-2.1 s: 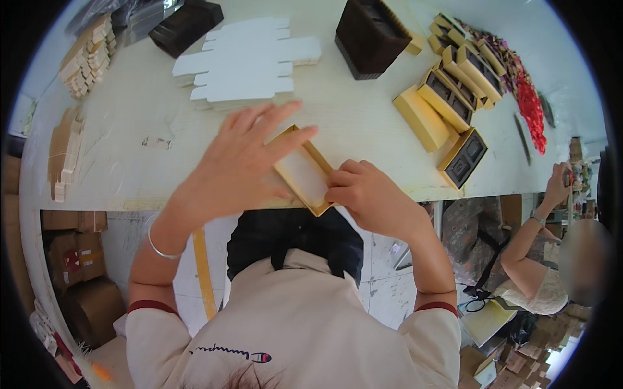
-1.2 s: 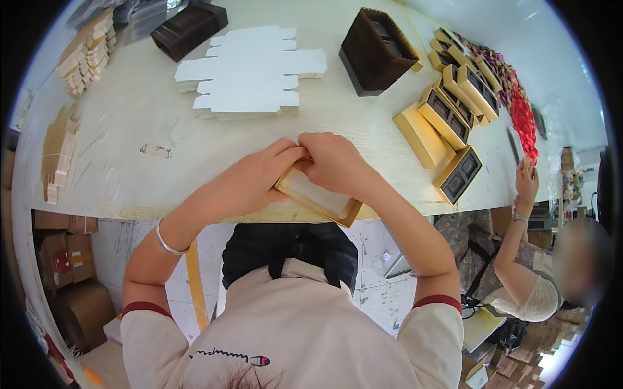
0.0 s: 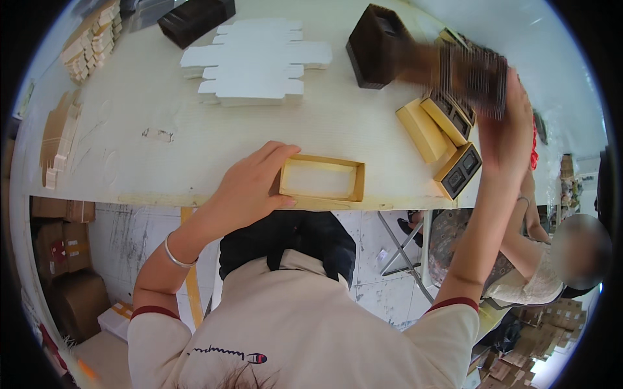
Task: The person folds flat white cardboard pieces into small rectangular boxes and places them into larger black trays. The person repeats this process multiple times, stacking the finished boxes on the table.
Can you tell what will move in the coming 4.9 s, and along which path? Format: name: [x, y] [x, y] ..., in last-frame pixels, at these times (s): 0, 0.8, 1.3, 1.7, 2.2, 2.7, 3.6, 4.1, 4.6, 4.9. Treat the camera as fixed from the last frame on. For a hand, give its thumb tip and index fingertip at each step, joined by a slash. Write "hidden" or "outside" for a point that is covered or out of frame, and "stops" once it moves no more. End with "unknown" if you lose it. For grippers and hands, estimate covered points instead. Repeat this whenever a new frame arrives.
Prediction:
gold cardboard box: [322, 179] [331, 186] [317, 182] [311, 169] [302, 166] [304, 159] [297, 165] [302, 173] [469, 106] [471, 109]
dark plastic insert tray: [458, 76] [339, 184] [320, 178] [314, 166] [305, 162] [306, 155] [299, 162] [304, 168] [473, 103] [476, 106]
left hand: [289, 202]/[295, 154] [297, 204]/[317, 157] [295, 201]/[314, 143] [324, 218]/[334, 151] [313, 212]/[329, 158] [289, 217]/[328, 156] [287, 191]/[305, 134] [279, 195]/[300, 150] [249, 152]/[255, 111] [230, 105]/[237, 91]
right hand: [499, 75]/[483, 63] [391, 175]/[377, 182] [342, 223]/[342, 190] [342, 206]/[329, 173] [330, 209]/[319, 182] [296, 210]/[316, 170] [319, 192]/[324, 176] [318, 198]/[323, 177] [471, 124]/[484, 109] [426, 122]/[432, 106]

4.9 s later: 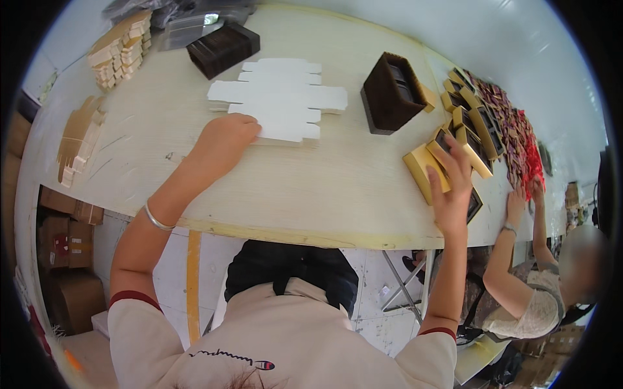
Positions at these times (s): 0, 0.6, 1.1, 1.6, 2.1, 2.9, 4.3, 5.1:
gold cardboard box with white inside: [277, 98] [277, 99] [309, 210] [308, 209] [320, 225] [308, 218] [326, 217] [327, 203]
left hand: [249, 141]/[256, 127] [252, 133]/[261, 118] [294, 249]/[308, 235] [297, 245]/[298, 234] [306, 240]/[302, 220] [303, 200]/[309, 203] [302, 252]/[312, 236] [316, 244]/[316, 235]
right hand: [429, 167]/[435, 151] [303, 134]/[303, 120] [345, 252]/[346, 246] [331, 246]/[330, 239] [326, 261]/[323, 232] [319, 249]/[319, 235] [318, 258]/[327, 247] [341, 261]/[332, 241]

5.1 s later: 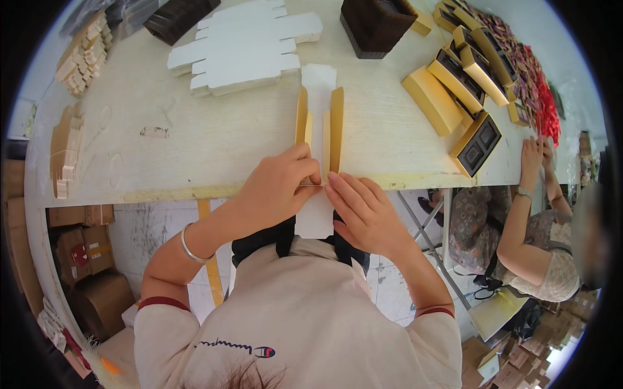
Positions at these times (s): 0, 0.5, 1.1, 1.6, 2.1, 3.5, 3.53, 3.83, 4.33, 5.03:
gold cardboard box with white inside: [318, 144] [321, 141] [333, 143] [325, 156] [314, 159] [306, 139] [306, 138] [312, 135] [307, 148] [314, 146]
left hand: [313, 193]/[312, 183] [316, 180]/[320, 155] [304, 187]/[303, 176] [276, 159]/[285, 153] [291, 214]/[292, 189] [309, 172]/[313, 151] [310, 172]/[314, 153] [303, 177]/[304, 173] [287, 165]/[318, 116] [288, 178]/[293, 121]
right hand: [345, 209]/[329, 187] [328, 182]/[332, 170] [338, 186]/[336, 178] [364, 173]/[363, 137] [343, 218]/[331, 191] [327, 172]/[325, 162] [326, 175]/[323, 163] [329, 180]/[323, 171] [347, 182]/[330, 178] [423, 4]/[428, 3]

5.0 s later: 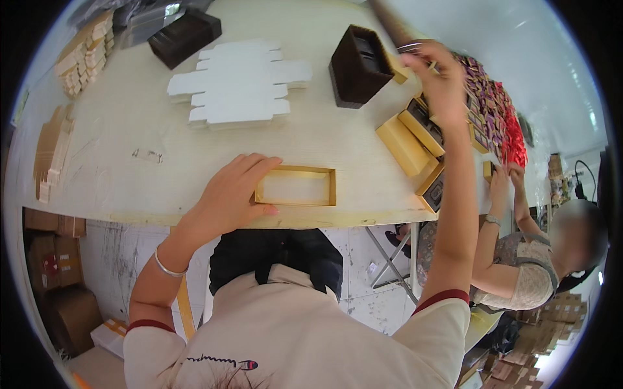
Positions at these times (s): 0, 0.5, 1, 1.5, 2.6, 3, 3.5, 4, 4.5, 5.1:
gold cardboard box with white inside: [296, 186] [301, 186] [304, 198] [301, 189] [279, 191] [288, 215] [459, 111] [452, 111] stops
dark plastic insert tray: [397, 29] [315, 204] [315, 195] [301, 185] [280, 187] [291, 211] [465, 106] [458, 106] stops
gold cardboard box with white inside: [239, 81] [239, 81] [239, 81] [239, 81] [239, 81] [239, 81] [239, 81] [239, 81] [237, 76] [298, 192]
left hand: [271, 213]/[280, 161] [274, 218]/[284, 163] [275, 216]/[285, 168] [286, 226]/[299, 168] [289, 238]/[293, 165] [271, 230]/[279, 175] outside unknown
right hand: [406, 61]/[410, 60] [363, 189]/[353, 194] [355, 185]/[354, 204] [326, 221]/[324, 195] [276, 243]/[296, 199] [304, 239]/[300, 206] [479, 137]/[477, 105] [329, 132]/[320, 105] [272, 110]/[271, 95] [331, 228]/[333, 218]

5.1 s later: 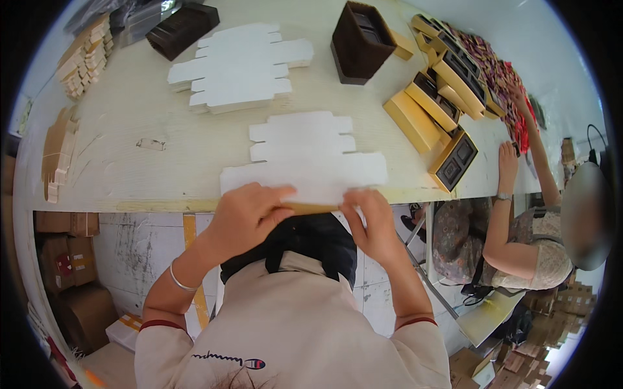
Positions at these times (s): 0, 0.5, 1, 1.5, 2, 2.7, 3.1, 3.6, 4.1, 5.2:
gold cardboard box with white inside: [304, 170] [307, 175] [303, 177] [320, 179] [304, 157] [306, 177] [307, 175] [306, 167] [308, 159] [309, 154]
left hand: [286, 213]/[287, 196] [290, 222]/[289, 211] [307, 221]/[300, 195] [306, 162]/[307, 156] [299, 190]/[303, 174] [293, 212]/[293, 200] [274, 161]/[292, 141] [275, 199]/[292, 189] [300, 205]/[303, 189] [302, 192]/[302, 180]
right hand: [341, 208]/[342, 197] [328, 221]/[319, 203] [316, 219]/[314, 186] [337, 223]/[332, 210] [330, 197]/[334, 171] [333, 204]/[327, 195] [342, 195]/[337, 188] [316, 206]/[319, 197] [314, 201]/[313, 191] [318, 203]/[312, 183]

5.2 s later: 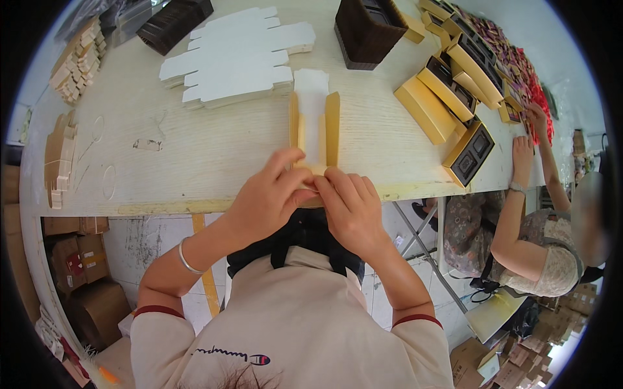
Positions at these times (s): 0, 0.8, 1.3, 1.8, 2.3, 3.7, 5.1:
gold cardboard box with white inside: [313, 148] [324, 149] [316, 160] [312, 153] [308, 141] [301, 156] [330, 177]
left hand: [307, 188]/[307, 176] [290, 185]/[300, 163] [293, 218]/[297, 190] [314, 197]/[310, 193] [309, 189]/[311, 159] [279, 173]/[313, 127] [297, 202]/[309, 145]
right hand: [324, 199]/[318, 179] [341, 194]/[345, 179] [349, 198]/[337, 190] [338, 208]/[328, 184] [322, 183]/[334, 162] [354, 183]/[328, 176] [378, 185]/[372, 152]

